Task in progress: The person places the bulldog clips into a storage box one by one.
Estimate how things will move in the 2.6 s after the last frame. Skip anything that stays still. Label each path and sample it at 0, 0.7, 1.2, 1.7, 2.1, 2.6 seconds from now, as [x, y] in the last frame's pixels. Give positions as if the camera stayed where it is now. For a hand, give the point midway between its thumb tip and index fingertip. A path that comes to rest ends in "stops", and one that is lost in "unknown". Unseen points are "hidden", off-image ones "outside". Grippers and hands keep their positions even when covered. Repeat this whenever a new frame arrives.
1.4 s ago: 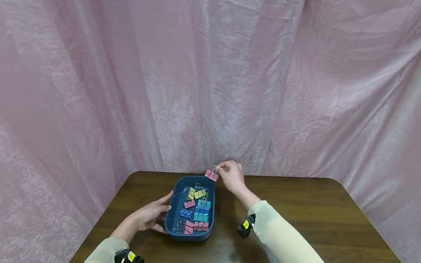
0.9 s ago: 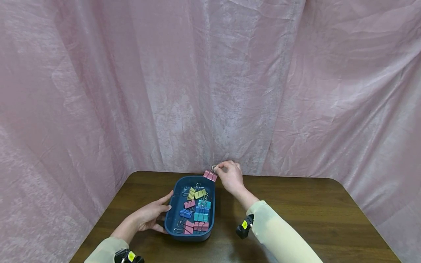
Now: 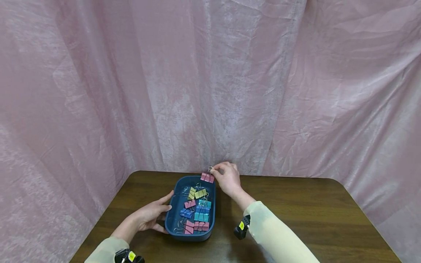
pink bulldog clip: [207, 178] [206, 180] [206, 183] [205, 184] [205, 185] [207, 195]
right hand: [209, 170] [207, 173] [207, 175] stops

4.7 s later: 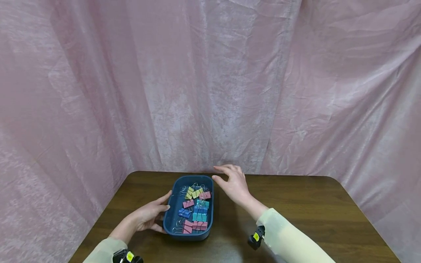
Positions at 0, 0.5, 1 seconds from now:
right hand: [211, 171] [218, 174] [227, 179]

